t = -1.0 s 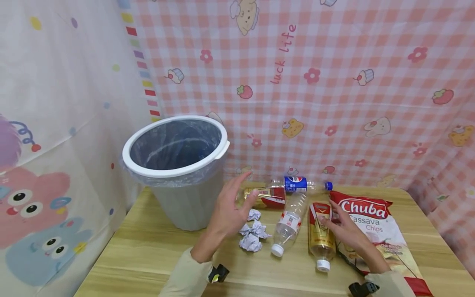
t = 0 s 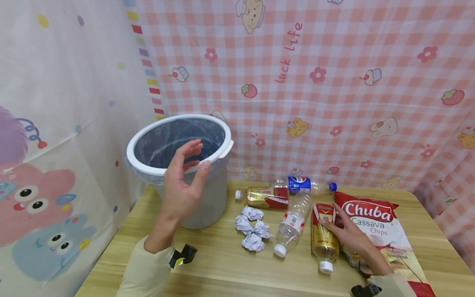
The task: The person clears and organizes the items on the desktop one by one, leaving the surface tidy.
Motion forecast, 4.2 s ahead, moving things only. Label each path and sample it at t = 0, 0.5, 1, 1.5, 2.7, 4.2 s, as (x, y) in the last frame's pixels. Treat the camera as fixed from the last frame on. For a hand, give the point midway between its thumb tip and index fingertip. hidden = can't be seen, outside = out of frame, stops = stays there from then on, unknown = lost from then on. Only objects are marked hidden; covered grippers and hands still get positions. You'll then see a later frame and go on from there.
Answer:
left hand: (205, 153) (177, 144) (142, 134) (129, 135) (141, 146) (141, 148)

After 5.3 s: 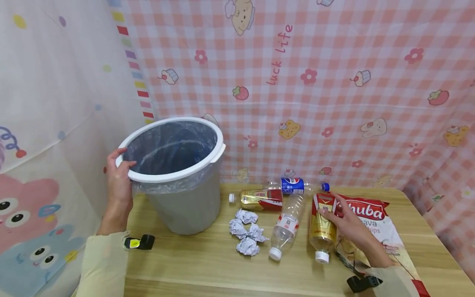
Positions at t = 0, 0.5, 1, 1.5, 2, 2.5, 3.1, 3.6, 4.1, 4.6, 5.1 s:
gold and red labeled bottle: (324, 224) (320, 217) (319, 212) (316, 206) (311, 195) (304, 185) (296, 175) (289, 163) (279, 152) (269, 143) (255, 135)
right hand: (321, 197) (320, 189) (319, 185) (317, 180) (316, 171) (310, 161) (303, 152) (298, 141) (289, 130) (282, 122) (270, 115)

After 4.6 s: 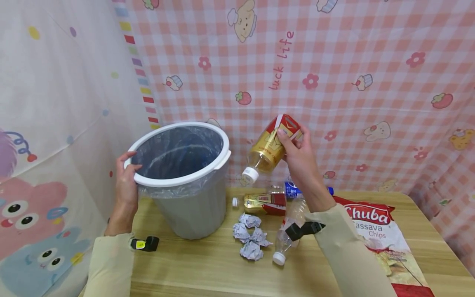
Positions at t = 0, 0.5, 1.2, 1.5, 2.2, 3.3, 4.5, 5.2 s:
gold and red labeled bottle: (272, 146) (258, 138) (233, 135) (224, 135) (207, 133) (196, 144) (191, 153) (190, 157)
right hand: (284, 126) (272, 119) (253, 118) (243, 118) (224, 116) (202, 127) (192, 135) (192, 137)

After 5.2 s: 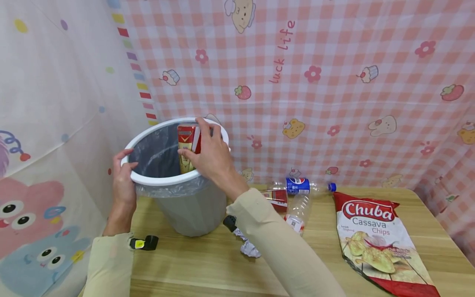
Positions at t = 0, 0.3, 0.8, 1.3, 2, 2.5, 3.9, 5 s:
clear bottle with white and red label: (295, 222) (295, 222) (295, 222) (295, 222) (295, 222) (295, 222) (295, 222) (286, 228)
right hand: (189, 134) (191, 134) (191, 135) (193, 134) (217, 141) (248, 149) (296, 185) (289, 199)

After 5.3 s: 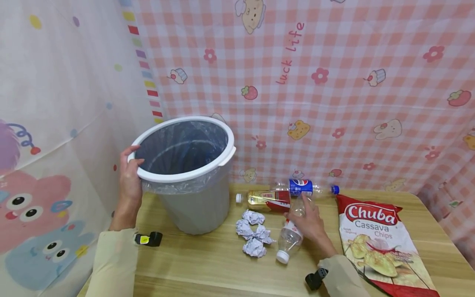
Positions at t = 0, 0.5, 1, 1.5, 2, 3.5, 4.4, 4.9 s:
clear bottle with white and red label: (294, 227) (295, 228) (295, 228) (295, 228) (296, 229) (299, 227) (301, 213) (299, 205)
right hand: (291, 201) (292, 201) (292, 201) (292, 201) (293, 201) (297, 196) (297, 182) (296, 172)

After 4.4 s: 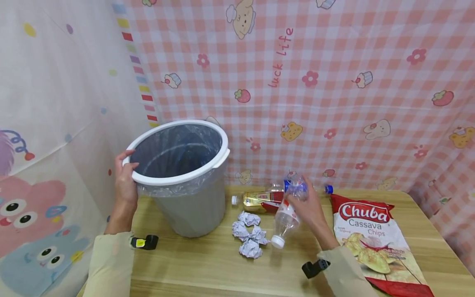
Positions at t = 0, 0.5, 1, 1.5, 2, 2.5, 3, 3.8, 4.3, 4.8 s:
clear bottle with white and red label: (289, 209) (286, 201) (282, 193) (280, 187) (277, 181) (274, 174) (268, 163) (262, 150) (258, 144) (250, 137)
right hand: (291, 182) (289, 172) (286, 165) (285, 158) (282, 152) (280, 145) (278, 134) (277, 123) (275, 118) (270, 112)

